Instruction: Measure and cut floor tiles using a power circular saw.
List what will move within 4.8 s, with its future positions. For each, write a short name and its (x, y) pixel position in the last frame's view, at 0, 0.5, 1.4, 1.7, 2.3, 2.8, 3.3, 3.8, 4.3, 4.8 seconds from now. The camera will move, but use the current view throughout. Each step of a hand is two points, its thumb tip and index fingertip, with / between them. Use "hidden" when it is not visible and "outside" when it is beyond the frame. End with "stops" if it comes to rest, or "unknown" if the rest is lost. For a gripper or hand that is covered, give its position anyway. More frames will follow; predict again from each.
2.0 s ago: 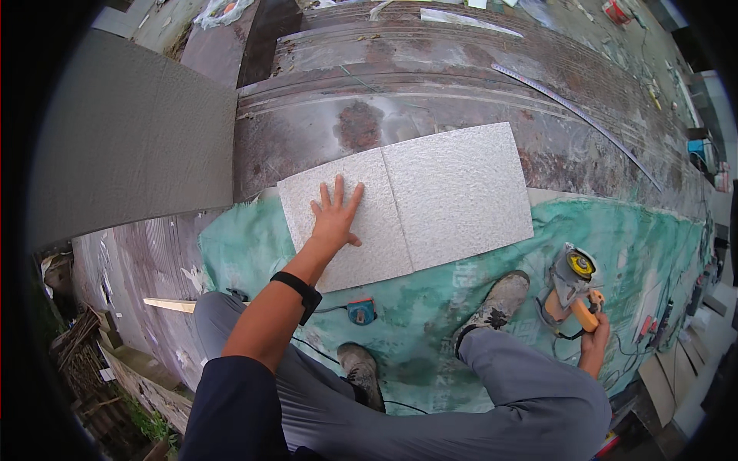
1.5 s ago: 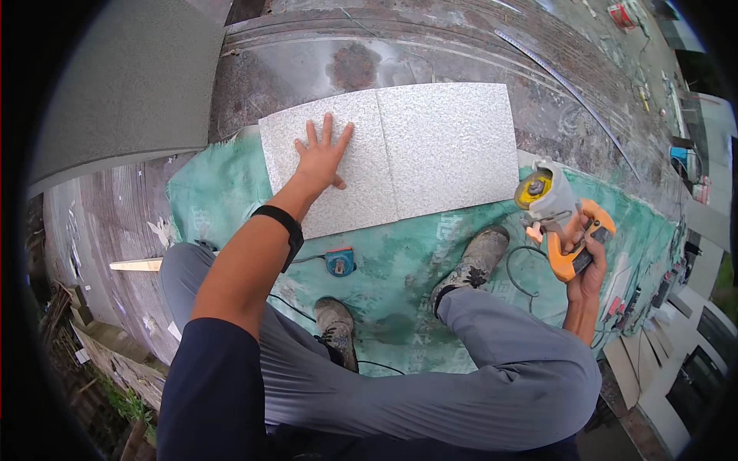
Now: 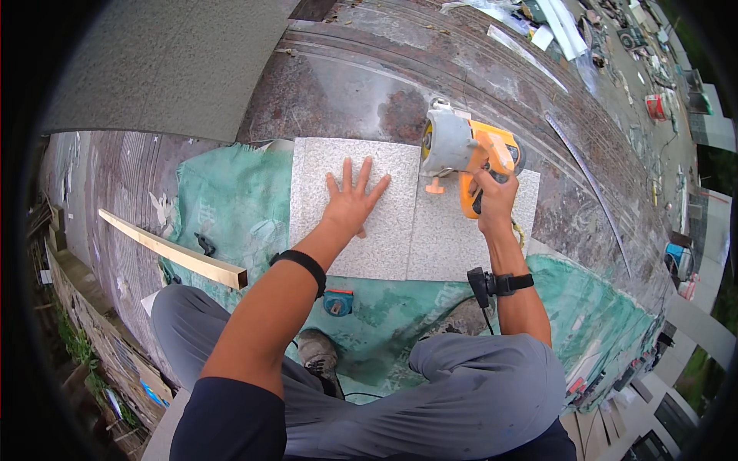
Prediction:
orange and grey circular saw: (470, 153) (466, 158) (450, 279) (442, 305) (518, 303) (511, 290) (514, 280) (514, 280) (522, 283) (515, 278)
square speckled white tile: (354, 207) (354, 207) (354, 207) (354, 207) (334, 206) (266, 185) (271, 206) (235, 266) stops
speckled white tile with marked line: (444, 230) (444, 230) (444, 230) (444, 230) (444, 230) (444, 230) (444, 230) (413, 212) (404, 229) (406, 219)
left hand: (358, 236)/(387, 177) (358, 236)/(386, 178) (352, 224)/(385, 170) (351, 221)/(385, 168) (333, 237)/(383, 207) (279, 228)/(297, 207) (292, 183)/(293, 143) (304, 189)/(281, 187) (295, 216)/(289, 215) (295, 193)/(281, 195)
right hand: (478, 170)/(479, 167) (475, 175)/(477, 173) (453, 300)/(456, 294) (443, 326)/(447, 319) (522, 334)/(531, 316) (521, 319)/(526, 302) (527, 307)/(533, 296) (527, 308)/(535, 293) (535, 311)/(541, 296) (531, 307)/(537, 291)

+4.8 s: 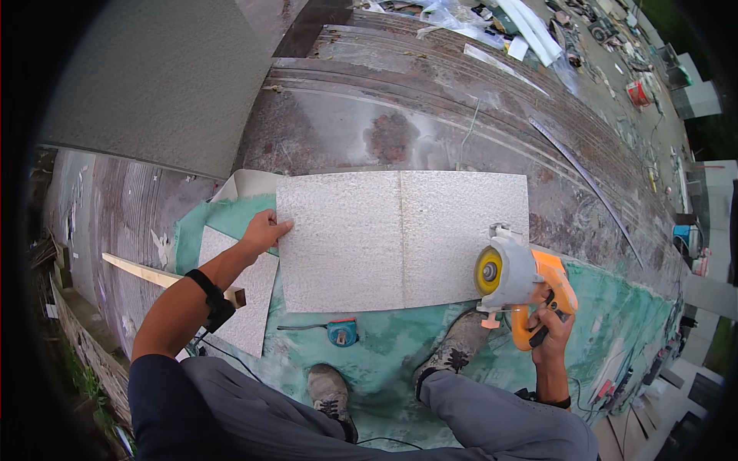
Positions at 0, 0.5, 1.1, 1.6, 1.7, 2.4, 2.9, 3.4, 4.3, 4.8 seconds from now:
orange and grey circular saw: (522, 282) (545, 291) (600, 306) (596, 325) (595, 328) (578, 334) (570, 259) (541, 200) (502, 166) (500, 166)
speckled white tile with marked line: (402, 240) (429, 241) (546, 280) (643, 296) (628, 281) (482, 223) (459, 231) (452, 230) (433, 232) (433, 232)
left hand: (291, 226)/(278, 229) (280, 238)/(286, 208) (331, 230)/(344, 166) (302, 122)/(320, 86) (344, 118)/(345, 91) (352, 184)/(353, 175) (349, 227)/(337, 219) (375, 271)/(349, 215) (384, 272)/(358, 214) (386, 271)/(359, 213)
right hand: (544, 309)/(548, 292) (563, 318)/(566, 304) (613, 332)/(615, 321) (605, 349)/(606, 339) (602, 354)/(603, 344) (586, 361)/(591, 348) (590, 285)/(589, 267) (561, 215)/(560, 202) (518, 174)/(522, 165) (520, 175)/(524, 166)

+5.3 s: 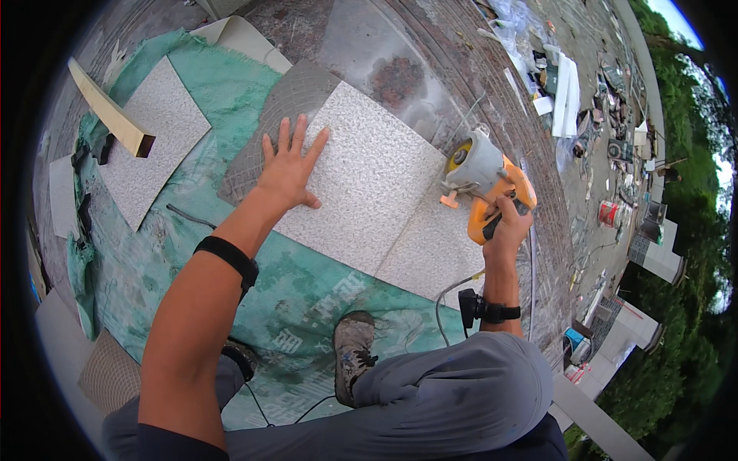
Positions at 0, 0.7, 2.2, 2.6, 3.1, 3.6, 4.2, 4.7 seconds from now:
orange and grey circular saw: (487, 179) (486, 179) (480, 185) (476, 192) (472, 199) (468, 209) (461, 222) (454, 233)
right hand: (501, 197)/(506, 192) (500, 197)/(506, 193) (495, 202)/(502, 191) (492, 209)/(499, 198) (489, 217)/(495, 208) (483, 229)/(489, 221) (474, 244)/(481, 238) (468, 256)/(475, 249)

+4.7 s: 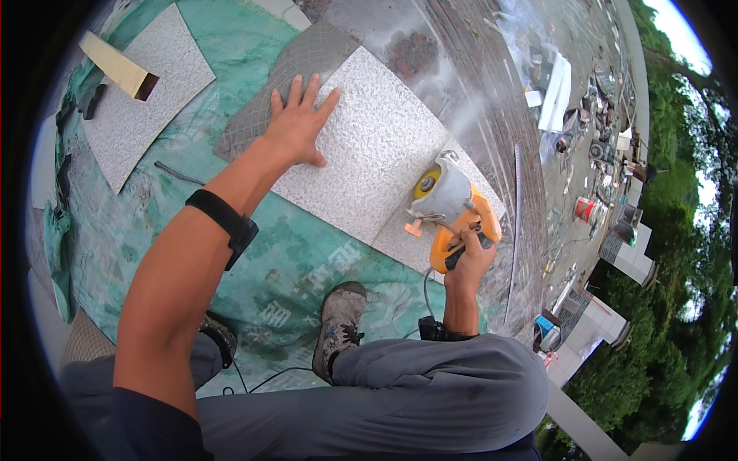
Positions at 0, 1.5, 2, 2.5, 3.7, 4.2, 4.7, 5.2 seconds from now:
orange and grey circular saw: (453, 205) (448, 212) (443, 219) (437, 225) (426, 242) (422, 250) (417, 257) (413, 261)
right hand: (466, 229)/(473, 223) (461, 236)/(468, 229) (455, 243)/(463, 238) (449, 250)/(457, 244) (436, 269)/(446, 263) (431, 278)/(438, 273) (425, 288)/(435, 280) (423, 291)/(431, 284)

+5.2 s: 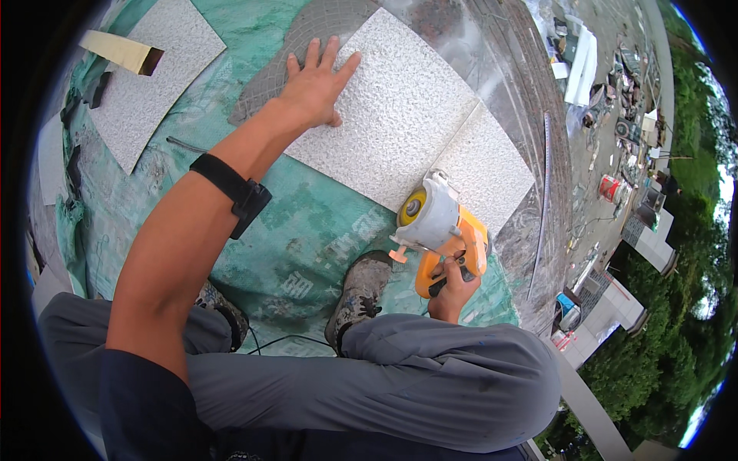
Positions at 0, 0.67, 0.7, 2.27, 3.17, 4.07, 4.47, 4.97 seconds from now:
orange and grey circular saw: (439, 227) (436, 232) (436, 232) (494, 268) (514, 253) hidden hidden hidden
speckled white tile with marked line: (405, 123) (405, 123) (405, 123) (343, 101) (341, 103) (166, 63) (179, 50) (186, 56)
long tile with brown ribbed back: (104, 322) (104, 322) (104, 322) (104, 322) (104, 322) (104, 322) (104, 322) (154, 347)
right hand: (449, 259)/(458, 252) (442, 267)/(452, 258) (443, 267)/(453, 259) (515, 295)/(511, 287) (524, 281)/(514, 278) (375, 195)/(378, 187) (384, 212)/(391, 201) (416, 247)/(426, 233)

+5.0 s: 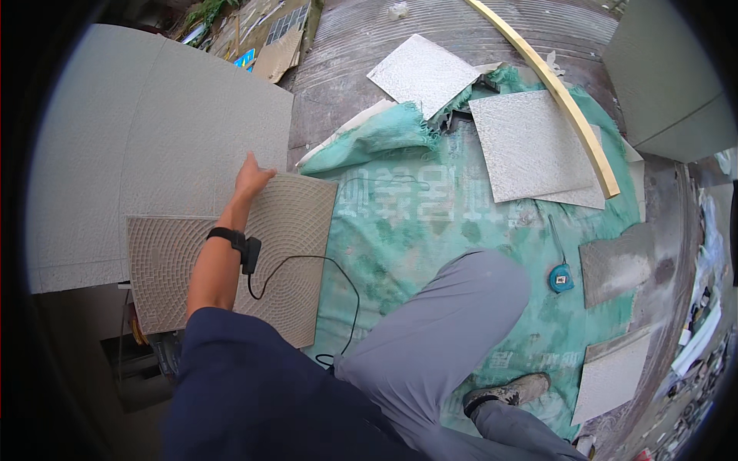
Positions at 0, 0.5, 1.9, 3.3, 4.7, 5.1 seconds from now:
long tile with brown ribbed back: (283, 256) (290, 257) hidden (697, 336) (620, 385) (613, 381)
left hand: (273, 171)/(248, 154) (260, 211)/(258, 194) unknown
right hand: (561, 393)/(567, 390) (546, 423)/(555, 419) (640, 387)/(656, 361) (627, 448)/(637, 446) outside outside

